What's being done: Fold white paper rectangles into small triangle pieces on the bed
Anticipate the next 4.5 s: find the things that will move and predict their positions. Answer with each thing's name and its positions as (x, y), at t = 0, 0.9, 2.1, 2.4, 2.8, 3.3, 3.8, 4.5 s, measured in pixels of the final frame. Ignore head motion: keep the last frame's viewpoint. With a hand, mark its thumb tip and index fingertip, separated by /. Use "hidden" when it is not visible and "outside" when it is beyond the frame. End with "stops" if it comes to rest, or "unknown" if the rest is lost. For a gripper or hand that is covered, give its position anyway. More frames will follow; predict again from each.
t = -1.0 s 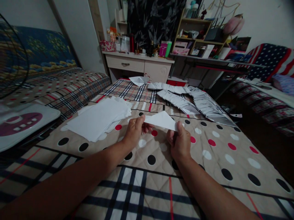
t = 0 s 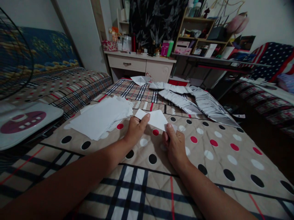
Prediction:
folded white paper piece: (155, 119) (157, 130) (160, 127) (151, 130) (153, 129) (160, 131) (160, 132) (160, 125)
left hand: (150, 114)/(147, 124) (147, 113)/(142, 121) (156, 121)/(159, 117) (159, 129)/(158, 117) (152, 130)/(158, 123) (153, 125)/(160, 121) (149, 129)/(157, 132) (155, 130)/(157, 132)
right hand: (168, 124)/(167, 141) (168, 122)/(166, 121) (166, 125)/(168, 121) (158, 128)/(161, 125) (151, 131)/(155, 124) (166, 129)/(163, 127) (165, 129)/(163, 128) (168, 126)/(169, 119)

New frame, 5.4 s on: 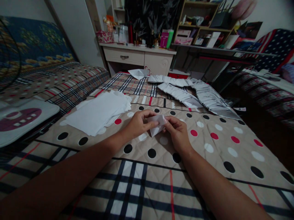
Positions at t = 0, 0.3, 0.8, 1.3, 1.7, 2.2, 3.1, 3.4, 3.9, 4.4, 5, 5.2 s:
folded white paper piece: (157, 125) (158, 121) (158, 123) (155, 124) (154, 127) (152, 130) (160, 117) (157, 121) (158, 125) (159, 127) stops
left hand: (159, 123)/(158, 119) (159, 119)/(157, 120) (160, 120)/(159, 120) (156, 120)/(158, 115) (155, 117)/(156, 121) (155, 113)/(151, 125) (150, 115)/(145, 110) (152, 117)/(151, 113) (163, 127)/(161, 115) (159, 118)/(158, 119) stops
right hand: (163, 120)/(160, 122) (158, 124)/(165, 115) (164, 121)/(165, 117) (162, 122)/(162, 121) (162, 122)/(160, 121) (158, 121)/(160, 123) (169, 117)/(168, 111) (166, 119)/(166, 118) (166, 118)/(166, 120) (164, 118)/(165, 120) (161, 119)/(162, 125) (164, 120)/(163, 126)

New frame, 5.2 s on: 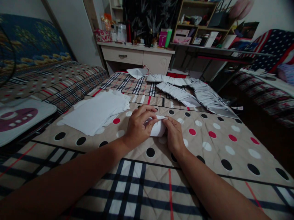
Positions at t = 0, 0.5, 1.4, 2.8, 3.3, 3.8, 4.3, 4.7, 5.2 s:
folded white paper piece: (157, 127) (157, 130) (156, 128) (151, 129) (157, 119) (162, 116) (161, 115) (158, 115) (158, 115)
left hand: (157, 118)/(157, 120) (161, 125)/(157, 122) (159, 127)/(155, 126) (152, 114)/(153, 110) (157, 115)/(155, 122) (157, 120)/(156, 120) (155, 116)/(154, 108) (154, 114)/(153, 104) (151, 109)/(148, 110)

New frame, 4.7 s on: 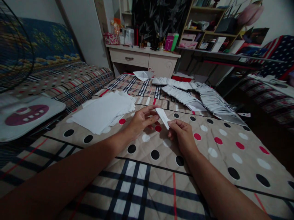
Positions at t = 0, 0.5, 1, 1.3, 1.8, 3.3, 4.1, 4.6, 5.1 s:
folded white paper piece: (164, 118) (164, 118) (156, 125) (156, 132) (154, 135) (155, 139) (157, 131) (159, 123) (156, 127)
left hand: (160, 117)/(159, 107) (158, 112)/(154, 113) (158, 113)/(156, 114) (161, 119)/(161, 120) (161, 122)/(161, 123) (164, 131)/(162, 130) (158, 118)/(156, 123) (157, 117)/(153, 113) (157, 116)/(156, 118)
right hand: (168, 121)/(170, 130) (171, 120)/(167, 130) (167, 124)/(163, 133) (166, 125)/(163, 129) (165, 127)/(166, 135) (165, 128)/(167, 133) (163, 124)/(167, 128) (164, 125)/(170, 128) (161, 125)/(165, 126)

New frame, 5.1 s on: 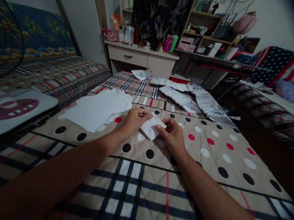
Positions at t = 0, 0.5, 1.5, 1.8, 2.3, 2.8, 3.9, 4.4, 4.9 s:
folded white paper piece: (152, 126) (153, 132) (153, 132) (152, 133) (152, 131) (152, 133) (151, 136) (150, 138) (150, 138)
left hand: (153, 116)/(152, 117) (154, 129)/(154, 120) (154, 131)/(152, 123) (154, 130)/(153, 123) (151, 128)/(151, 125) (148, 128)/(149, 133) (146, 129)/(148, 135) (146, 132)/(147, 138) (154, 133)/(149, 134)
right hand: (157, 125)/(161, 126) (157, 128)/(158, 126) (157, 130)/(159, 127) (156, 131)/(159, 128) (157, 131)/(158, 129) (162, 134)/(157, 136) (161, 135)/(155, 136) (161, 139)/(155, 142) (154, 134)/(157, 137)

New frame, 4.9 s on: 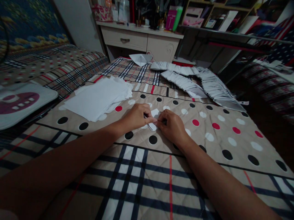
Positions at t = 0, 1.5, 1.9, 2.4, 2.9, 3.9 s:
folded white paper piece: (152, 125) (157, 115) (159, 111) (161, 110) (159, 103) (155, 121)
left hand: (156, 120)/(151, 121) (151, 110)/(152, 115) (153, 106)/(149, 111) (161, 121)/(153, 114) (157, 111)/(155, 113) (153, 119)/(151, 116)
right hand: (156, 121)/(160, 124) (161, 115)/(162, 120) (163, 111)/(168, 121) (167, 108)/(170, 122) (171, 106)/(176, 102) (161, 118)/(160, 116)

